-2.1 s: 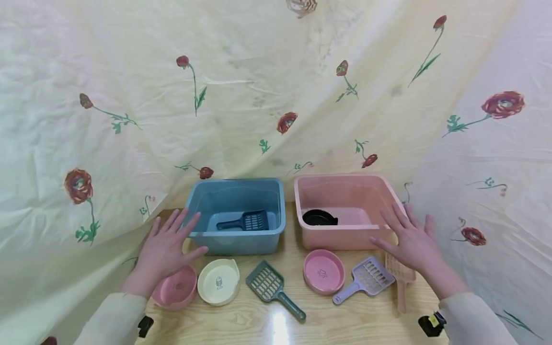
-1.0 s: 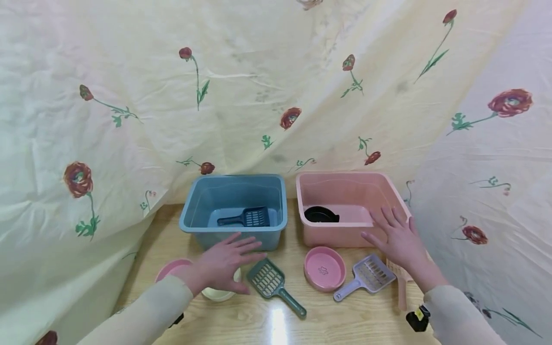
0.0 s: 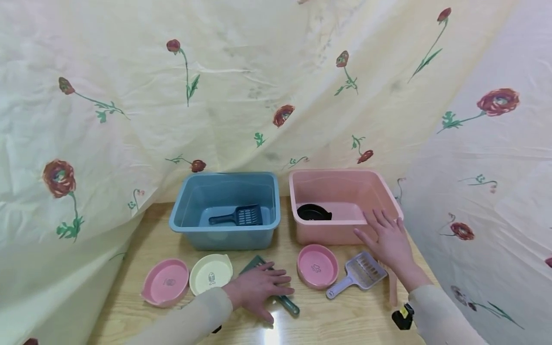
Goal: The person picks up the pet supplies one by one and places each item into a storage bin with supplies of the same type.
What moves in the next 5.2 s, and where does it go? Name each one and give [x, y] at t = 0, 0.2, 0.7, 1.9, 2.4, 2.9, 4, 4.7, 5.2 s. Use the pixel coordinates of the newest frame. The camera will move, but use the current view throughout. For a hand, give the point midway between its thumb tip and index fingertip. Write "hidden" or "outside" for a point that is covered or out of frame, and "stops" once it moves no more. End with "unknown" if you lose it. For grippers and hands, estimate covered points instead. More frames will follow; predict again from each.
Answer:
dark green litter scoop: [268, 284] [268, 284] [268, 284] [266, 284] [267, 282] [274, 281] [275, 264] [264, 208] [239, 176]
left hand: [294, 309] [294, 310] [297, 310] [290, 303] [295, 300] [295, 292] [295, 260] [278, 198] [248, 159]
right hand: [369, 221] [372, 217] [380, 211] stops

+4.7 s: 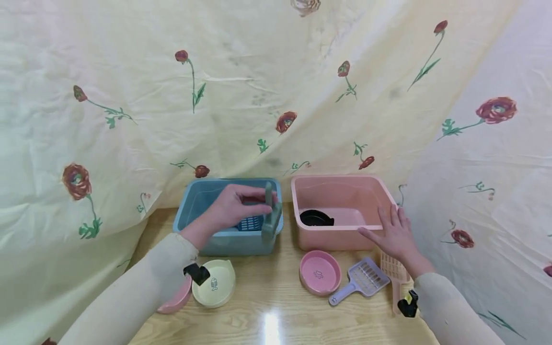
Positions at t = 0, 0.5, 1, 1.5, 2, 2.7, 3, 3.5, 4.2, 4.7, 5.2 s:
dark green litter scoop: [270, 213] [244, 181] [229, 190] [223, 229] stops
left hand: [282, 203] [252, 165] [235, 176] [229, 184] [231, 182] [218, 206] [207, 219] stops

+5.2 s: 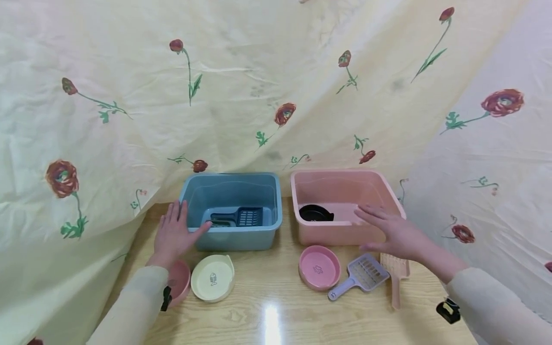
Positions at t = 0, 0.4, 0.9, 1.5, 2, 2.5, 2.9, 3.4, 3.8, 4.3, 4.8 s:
lavender litter scoop: [360, 277] [360, 277] [360, 277] [355, 276] [355, 277] [357, 276] [351, 287] [337, 304] [308, 299] [270, 262] [247, 207]
right hand: [367, 230] [359, 266] [359, 288] [359, 295] [355, 297] [354, 296] [350, 303] [335, 311] [305, 304] [271, 266] [250, 199]

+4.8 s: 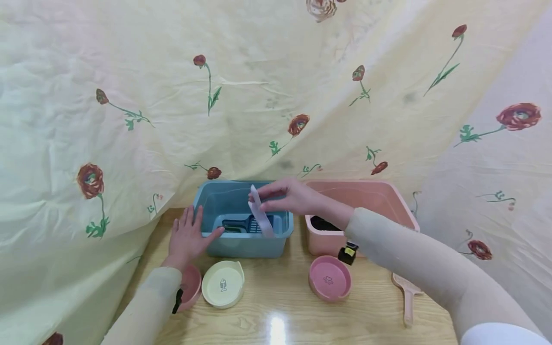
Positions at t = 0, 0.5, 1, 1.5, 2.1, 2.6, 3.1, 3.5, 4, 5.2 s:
lavender litter scoop: [260, 213] [250, 200] [260, 230] stops
right hand: [264, 205] [257, 185] [265, 181] [286, 195] [338, 214] [371, 229] [385, 240] [387, 244] [396, 255] [416, 306]

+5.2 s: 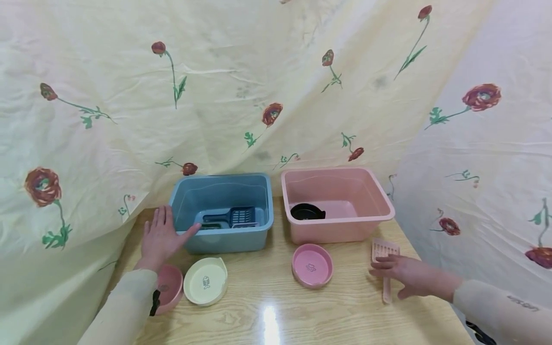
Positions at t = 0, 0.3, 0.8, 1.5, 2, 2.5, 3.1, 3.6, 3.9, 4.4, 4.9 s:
peach litter scoop: [386, 267] [386, 267] [386, 267] [385, 265] [381, 267] [345, 282] [305, 264] [269, 229] [246, 206] [231, 194] [242, 223]
right hand: [394, 287] [394, 289] [389, 289] [384, 289] [377, 292] [347, 299] [305, 266] [268, 225] [248, 193] [233, 175] [240, 192]

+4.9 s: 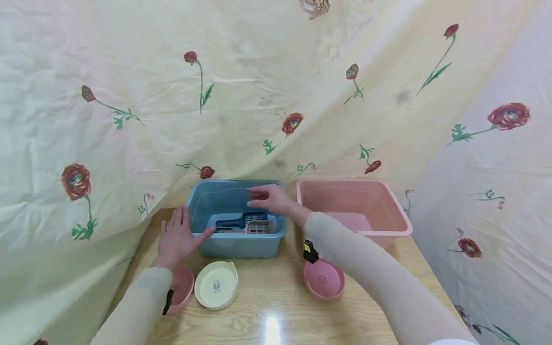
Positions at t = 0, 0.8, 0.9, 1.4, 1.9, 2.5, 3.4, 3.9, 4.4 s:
right hand: [256, 198] [314, 211] [323, 212] [355, 217] [383, 224] [398, 224] stops

